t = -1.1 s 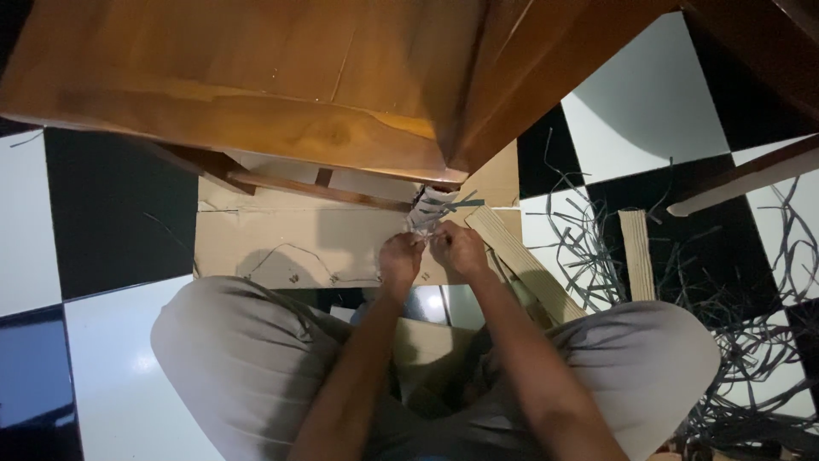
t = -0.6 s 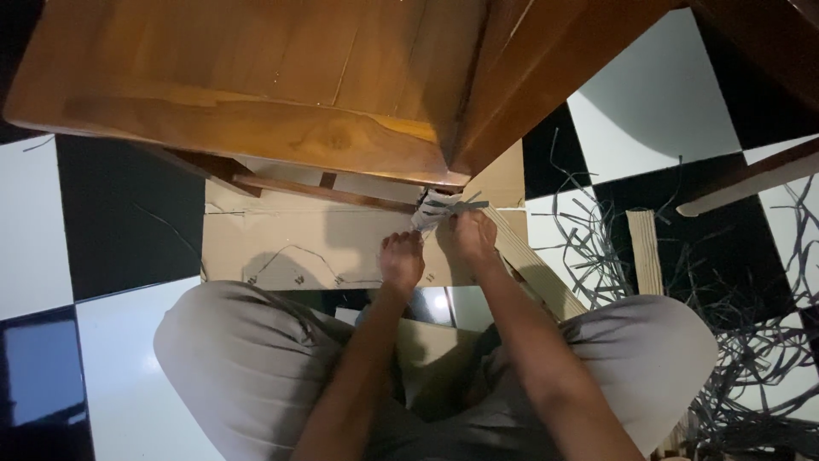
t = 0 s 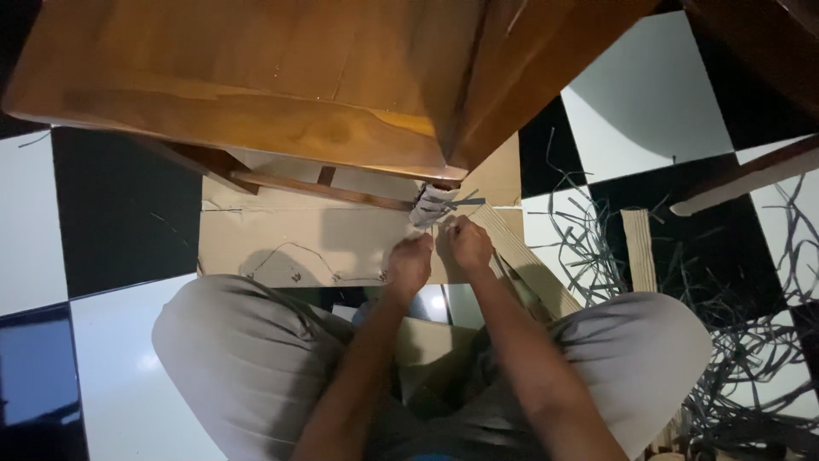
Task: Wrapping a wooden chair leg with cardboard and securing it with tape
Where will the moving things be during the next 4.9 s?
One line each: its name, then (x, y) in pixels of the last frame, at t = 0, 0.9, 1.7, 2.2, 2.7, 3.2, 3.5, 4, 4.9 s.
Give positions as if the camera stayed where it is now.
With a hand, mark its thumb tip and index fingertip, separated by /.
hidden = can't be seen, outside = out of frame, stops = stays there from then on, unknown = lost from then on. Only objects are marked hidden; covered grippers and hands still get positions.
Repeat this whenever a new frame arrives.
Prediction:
dark plastic tie strip: (433, 230) (431, 235) (428, 236) (428, 235) (431, 233) (431, 234) (424, 231) (423, 228) (429, 247)
left hand: (427, 251)/(426, 249) (431, 247)/(429, 247) (424, 240)/(422, 243) (427, 240)/(419, 233) (431, 239)/(427, 238) (428, 244)/(426, 242) (421, 239)/(416, 241) (419, 237)/(416, 239) (421, 255)/(422, 253)
right hand: (453, 226)/(454, 229) (434, 244)/(434, 240) (434, 243)/(430, 244) (436, 242)/(432, 239) (439, 241)/(435, 238) (438, 244)/(431, 241) (439, 240)/(437, 231) (438, 231)/(444, 223) (439, 268)/(436, 267)

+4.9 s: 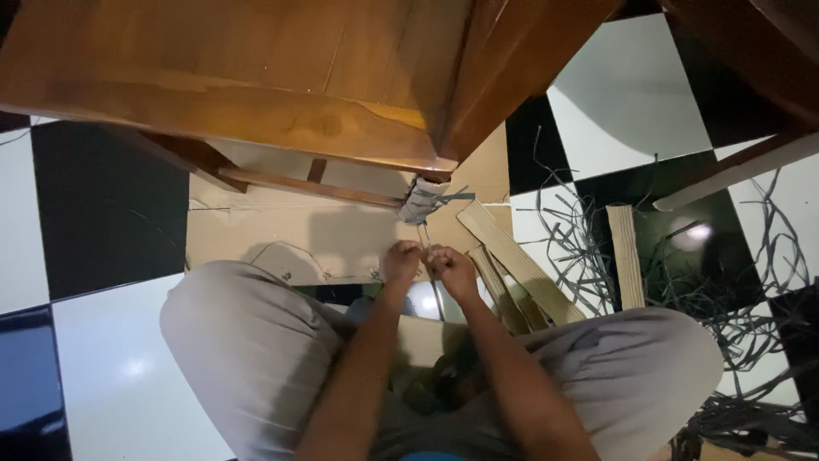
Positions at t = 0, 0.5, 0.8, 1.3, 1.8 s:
dark plastic tie strip: (424, 241) (424, 219) (423, 212) (425, 211) (444, 226)
left hand: (417, 250)/(417, 247) (437, 233)/(433, 224) (438, 225)/(435, 208) (452, 249)/(454, 243) (428, 220)/(415, 231)
right hand: (434, 261)/(431, 261) (441, 270)/(436, 270) (447, 270)/(441, 273) (460, 274)/(455, 272) (485, 202)/(483, 201)

